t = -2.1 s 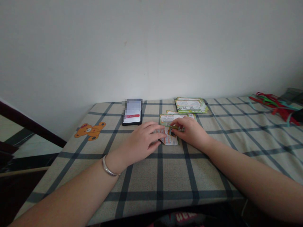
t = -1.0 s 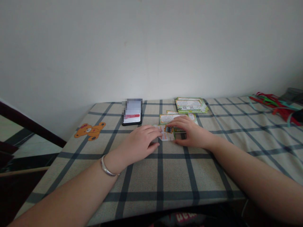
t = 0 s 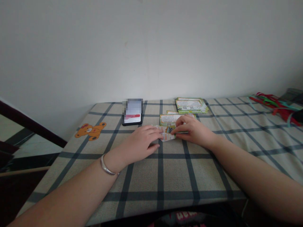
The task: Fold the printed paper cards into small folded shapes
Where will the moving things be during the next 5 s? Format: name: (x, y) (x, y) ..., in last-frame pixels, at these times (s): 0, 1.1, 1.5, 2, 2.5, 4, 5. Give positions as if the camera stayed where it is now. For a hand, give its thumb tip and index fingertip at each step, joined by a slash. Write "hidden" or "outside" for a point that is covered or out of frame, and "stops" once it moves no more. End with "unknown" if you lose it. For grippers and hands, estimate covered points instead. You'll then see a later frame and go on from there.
left hand: (158, 145)/(165, 138) (159, 148)/(167, 145) (159, 147)/(166, 144) (159, 146)/(168, 142) (160, 148)/(169, 144) (161, 150)/(168, 142) (162, 146)/(166, 143)
right hand: (176, 135)/(171, 134) (172, 133)/(170, 135) (170, 133)/(168, 135) (169, 133)/(167, 134) (170, 134)/(170, 134) (172, 134)/(168, 135) (172, 141)/(168, 142)

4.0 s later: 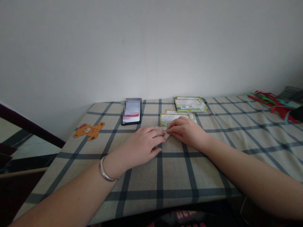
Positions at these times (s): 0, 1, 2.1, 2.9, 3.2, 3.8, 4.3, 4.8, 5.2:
folded printed paper card: (165, 134) (165, 134) (166, 134) (166, 133) (167, 133) (164, 132) (163, 134) (164, 136) (166, 142)
left hand: (160, 149)/(166, 141) (161, 144)/(165, 142) (157, 144)/(166, 142) (156, 145)/(165, 143) (158, 145)/(166, 142) (158, 145)/(164, 139) (156, 139)/(159, 135) (157, 141)/(163, 139) (160, 148)/(166, 143)
right hand: (171, 133)/(167, 133) (171, 140)/(167, 141) (176, 132)/(176, 135) (174, 133)/(177, 131) (172, 133)/(168, 125) (175, 130)/(171, 126) (173, 136)/(169, 136) (174, 134)/(171, 133) (175, 139)/(166, 134)

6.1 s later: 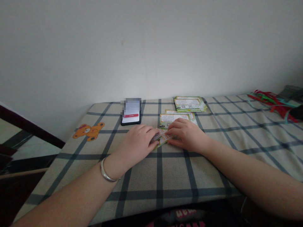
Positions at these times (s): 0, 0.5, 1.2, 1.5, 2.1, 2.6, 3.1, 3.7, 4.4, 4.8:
left hand: (157, 142)/(159, 134) (160, 143)/(160, 135) (160, 144)/(158, 141) (159, 143)/(159, 141) (159, 141)/(156, 141) (159, 139)/(155, 141) (158, 137)/(156, 138) (158, 138)/(156, 138) (153, 138)/(156, 136) (152, 138)/(155, 137)
right hand: (169, 141)/(167, 135) (168, 140)/(167, 139) (168, 141)/(168, 142) (169, 144)/(169, 143) (168, 138)/(170, 139) (169, 136)/(171, 139) (165, 136)/(168, 138) (165, 136)/(169, 138) (170, 138)/(172, 138) (177, 137)/(177, 139)

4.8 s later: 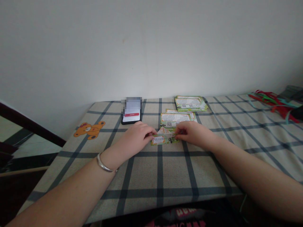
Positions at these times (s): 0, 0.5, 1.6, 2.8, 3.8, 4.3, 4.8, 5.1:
left hand: (153, 137)/(156, 136) (154, 139)/(155, 139) (158, 135)/(152, 138) (156, 138)/(163, 137) (159, 141)/(161, 141) (160, 140)/(156, 143) (160, 135)/(154, 140) (160, 134)/(152, 139)
right hand: (177, 136)/(178, 138) (175, 134)/(179, 137) (172, 133)/(178, 135) (179, 135)/(175, 133) (181, 135)/(179, 138) (173, 138)/(176, 139) (171, 133)/(173, 135) (169, 131)/(173, 134)

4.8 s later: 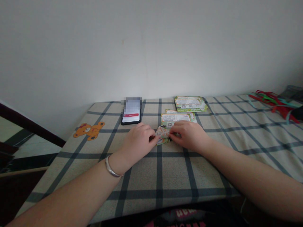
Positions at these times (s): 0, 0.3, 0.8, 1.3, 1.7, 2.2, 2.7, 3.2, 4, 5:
left hand: (159, 136)/(153, 141) (159, 134)/(152, 139) (159, 134)/(152, 138) (160, 138)/(162, 136) (158, 141)/(160, 141) (157, 142)/(164, 140) (158, 140)/(160, 140) (154, 141)/(153, 144) (147, 140)/(150, 145) (158, 140)/(162, 127)
right hand: (171, 134)/(173, 136) (169, 132)/(172, 134) (167, 132)/(172, 134) (168, 132)/(173, 134) (170, 132)/(175, 133) (173, 132)/(174, 130) (171, 138)/(168, 140) (178, 135)/(176, 138) (182, 133)/(177, 138) (172, 138)/(165, 134)

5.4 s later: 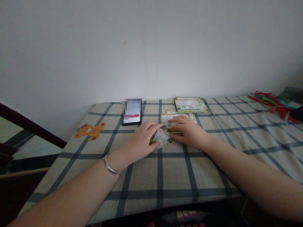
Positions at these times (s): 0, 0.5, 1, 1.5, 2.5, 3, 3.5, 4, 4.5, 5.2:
folded printed paper card: (161, 138) (162, 138) (164, 131) (164, 135) (165, 136) (167, 147) (163, 149) (166, 136) stops
left hand: (158, 141)/(163, 126) (156, 136)/(164, 124) (158, 135)/(164, 126) (159, 138)/(161, 139) (155, 134)/(159, 135) (158, 138)/(161, 142) (158, 136)/(160, 139) (158, 138)/(163, 136) (160, 145)/(163, 135) (162, 142)/(159, 140)
right hand: (172, 136)/(167, 130) (173, 134)/(172, 134) (175, 132)/(174, 134) (171, 137)/(170, 137) (173, 130)/(167, 123) (169, 135)/(166, 134) (166, 140)/(167, 140) (170, 132)/(174, 136) (171, 133)/(170, 131) (168, 141)/(169, 137)

